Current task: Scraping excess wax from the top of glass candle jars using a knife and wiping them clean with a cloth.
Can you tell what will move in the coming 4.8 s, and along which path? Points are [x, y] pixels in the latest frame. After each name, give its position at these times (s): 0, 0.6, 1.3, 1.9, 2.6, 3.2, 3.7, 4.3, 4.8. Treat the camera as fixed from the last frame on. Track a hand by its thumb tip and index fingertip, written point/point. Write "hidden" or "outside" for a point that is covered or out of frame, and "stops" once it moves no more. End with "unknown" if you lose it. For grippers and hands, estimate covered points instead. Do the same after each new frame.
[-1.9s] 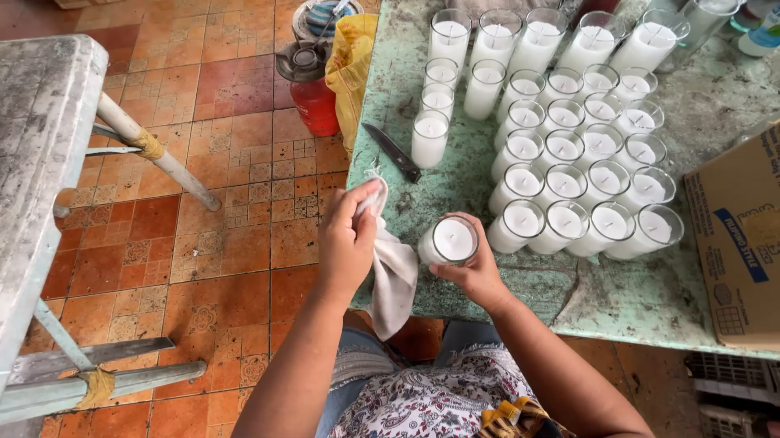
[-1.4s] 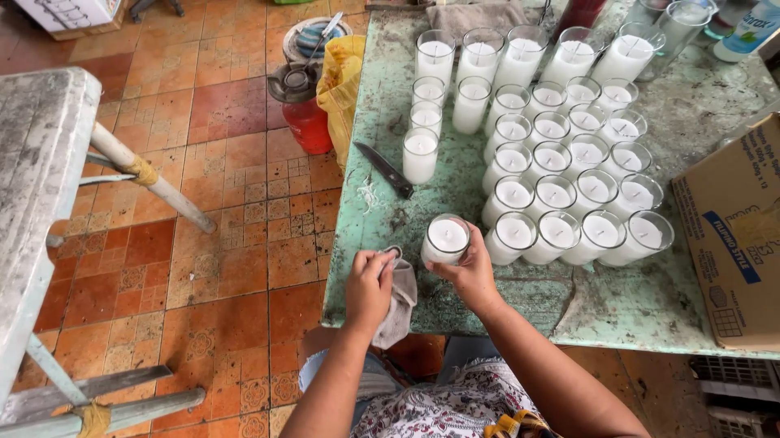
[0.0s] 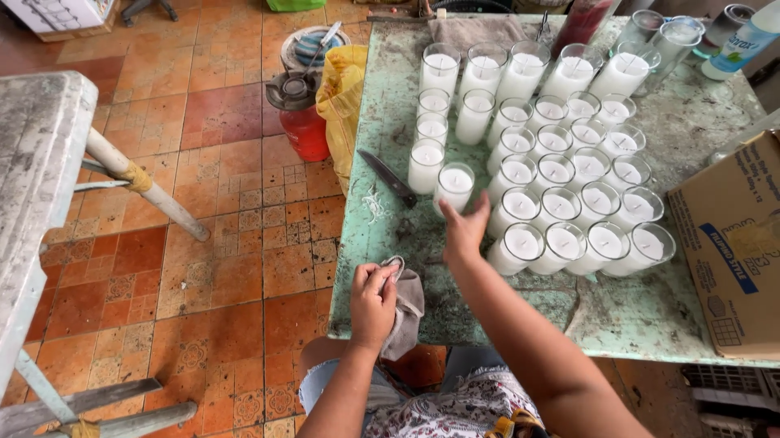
white candle in glass jar: [453, 190] [469, 161] [465, 145] stops
white candle in glass jar: [474, 117] [474, 117] [474, 117] [472, 110] [508, 77] [454, 259] [452, 249] [459, 246] [459, 246]
left hand: [390, 277]/[397, 268] [392, 281]/[399, 270] [394, 283]/[401, 270] [393, 284]/[399, 271] [391, 282]/[397, 268] [391, 285]/[396, 272] [394, 281]/[399, 270] [407, 239]/[413, 240] [409, 197]/[400, 195]
right hand: [440, 197]/[490, 191] [464, 179]/[468, 174] [465, 102]/[502, 77] [453, 108]/[495, 82] [495, 81]/[532, 54] [452, 277]/[465, 233] [455, 270]/[449, 232] [412, 310]/[410, 275] [444, 294]/[426, 292]

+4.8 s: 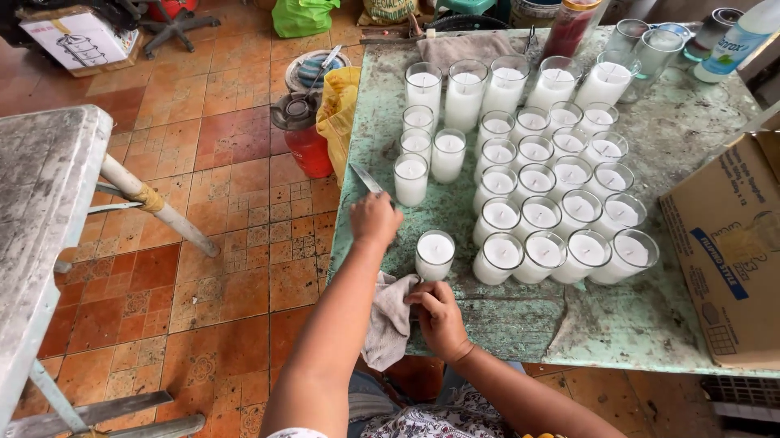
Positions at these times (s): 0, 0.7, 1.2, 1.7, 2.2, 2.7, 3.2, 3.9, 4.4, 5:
black-handled knife: [374, 189] [359, 233] [340, 170] [408, 145] [421, 152] [426, 146] [334, 269] [354, 329] [355, 324] [350, 324]
white candle in glass jar: [447, 156] [447, 156] [447, 156] [447, 156] [447, 156] [447, 156] [447, 156] [443, 156] [447, 134] [450, 133]
left hand: [394, 209]/[387, 206] [284, 217]/[308, 222] [361, 166]/[370, 152] [421, 159]/[400, 158] [422, 163]/[413, 158] [420, 160]/[411, 157] [360, 261]/[369, 255] [369, 305]/[374, 292] stops
right hand: [425, 302]/[407, 300] [423, 247]/[418, 250] [397, 312]/[407, 326] [394, 312]/[391, 304] [395, 313]/[391, 306] [395, 314]/[391, 308] [388, 294]/[386, 277] [432, 160]/[450, 124] [438, 135]/[457, 101] [448, 217]/[476, 165]

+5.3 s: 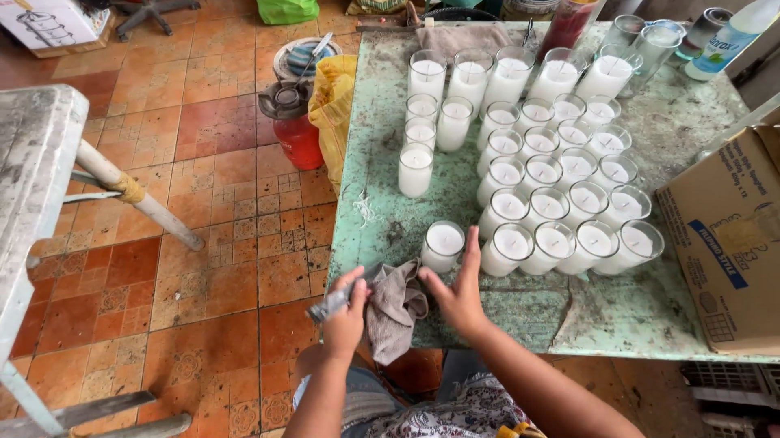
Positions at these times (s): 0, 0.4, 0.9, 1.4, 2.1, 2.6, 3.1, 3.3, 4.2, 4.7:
black-handled knife: [336, 301] [306, 276] [356, 292] [342, 311] [293, 280] [308, 256] [339, 266] [354, 270] [354, 283] [356, 280]
white candle in glass jar: [442, 246] [440, 243] [428, 241] [391, 243] [390, 250] [387, 251] [398, 247] [403, 250] [400, 253] [398, 255]
left hand: [362, 285]/[363, 272] [319, 263]/[323, 252] [371, 281]/[375, 270] [367, 300]/[369, 290] [304, 265]/[306, 261] [326, 237]/[322, 232] [364, 247]/[363, 242] [375, 252]/[376, 244] [367, 260]/[374, 247] [369, 257]/[379, 247]
right hand: [422, 272]/[476, 229] [418, 256]/[452, 218] [405, 250]/[447, 217] [362, 261]/[402, 221] [383, 269]/[396, 221] [373, 271]/[397, 225] [372, 263]/[412, 229] [374, 260]/[411, 219] [371, 266]/[403, 230] [372, 268]/[401, 229]

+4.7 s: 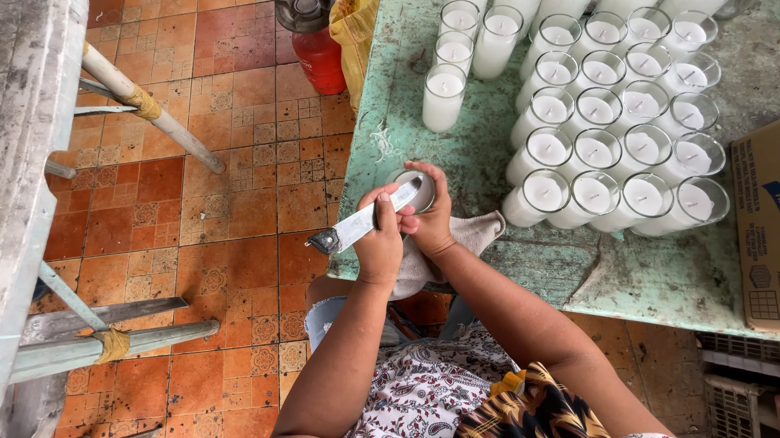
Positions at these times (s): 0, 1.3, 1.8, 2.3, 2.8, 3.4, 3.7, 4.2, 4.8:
black-handled knife: [366, 218] [368, 210] [368, 203] [310, 175] [346, 205] [378, 186] [364, 183] [362, 194] [311, 217]
white candle in glass jar: [413, 195] [413, 196] [412, 199] [408, 193] [411, 191] [411, 192] [409, 193] [411, 193] [397, 156]
left hand: [381, 195]/[392, 184] [390, 195]/[404, 193] [395, 197]/[404, 198] [333, 155]/[340, 140] [386, 196]/[386, 172] [407, 183]/[416, 177] [400, 183]/[406, 174] [400, 190]/[403, 179] [316, 196]/[321, 188]
right hand: [384, 207]/[419, 166] [389, 222]/[400, 171] [391, 228]/[394, 176] [407, 218]/[390, 152] [396, 216]/[419, 139] [401, 218]/[412, 168] [400, 220]/[408, 169] [393, 225]/[412, 159] [402, 125]/[387, 143]

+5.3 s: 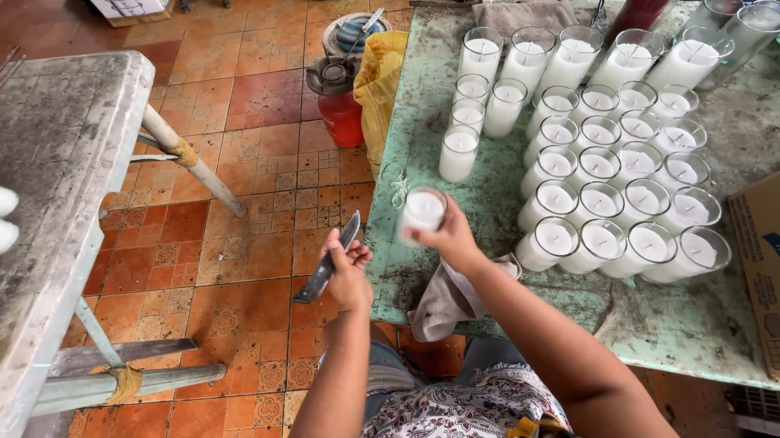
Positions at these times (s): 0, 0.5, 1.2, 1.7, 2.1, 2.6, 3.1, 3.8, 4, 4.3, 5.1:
black-handled knife: [329, 258] [344, 258] [356, 241] [388, 246] [388, 251] [393, 249] [394, 251] [397, 256] [395, 256] [395, 252] [327, 241]
white candle in glass jar: [420, 217] [439, 222] [431, 227] [438, 232] [438, 234] [437, 235] [435, 239] [433, 244] [432, 246] [432, 246] [418, 231]
left hand: [330, 241]/[334, 231] [360, 244]/[374, 246] [376, 226]/[382, 218] [407, 228]/[415, 220] [405, 231]/[416, 222] [410, 231]/[422, 226] [417, 236]/[427, 233] [421, 242]/[430, 242] [420, 246]/[428, 246] [419, 247]/[426, 249] [343, 221]/[351, 208]
right hand: [400, 234]/[419, 193] [416, 239]/[444, 201] [409, 246]/[431, 204] [411, 248]/[441, 205] [412, 249]/[438, 210] [411, 250]/[434, 211] [415, 263]/[422, 217] [417, 270]/[417, 226] [417, 270]/[415, 228] [416, 270]/[412, 230] [422, 255]/[411, 200]

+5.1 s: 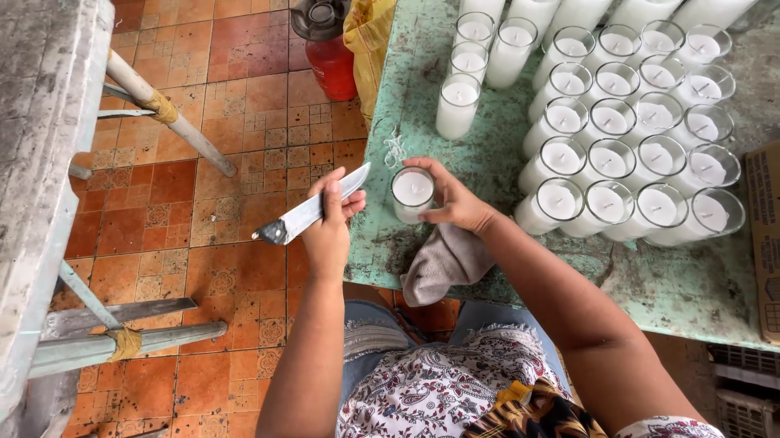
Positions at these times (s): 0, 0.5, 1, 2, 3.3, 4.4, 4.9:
black-handled knife: [314, 207] [358, 230] [432, 237] [387, 218] [371, 209] [365, 176] [388, 178]
white candle in glass jar: [413, 195] [462, 194] [485, 213] [497, 212] [425, 215] [422, 201] [418, 186]
left hand: [331, 185]/[339, 170] [390, 219]/[396, 222] [421, 233]/[431, 228] [388, 231]/[377, 224] [413, 208]/[416, 202] [412, 188]/[413, 183] [415, 184]/[414, 180]
right hand: [416, 220]/[406, 161] [457, 202]/[482, 145] [472, 228]/[514, 183] [476, 221]/[529, 177] [421, 249]/[415, 196] [429, 230]/[414, 176] [413, 220]/[408, 175]

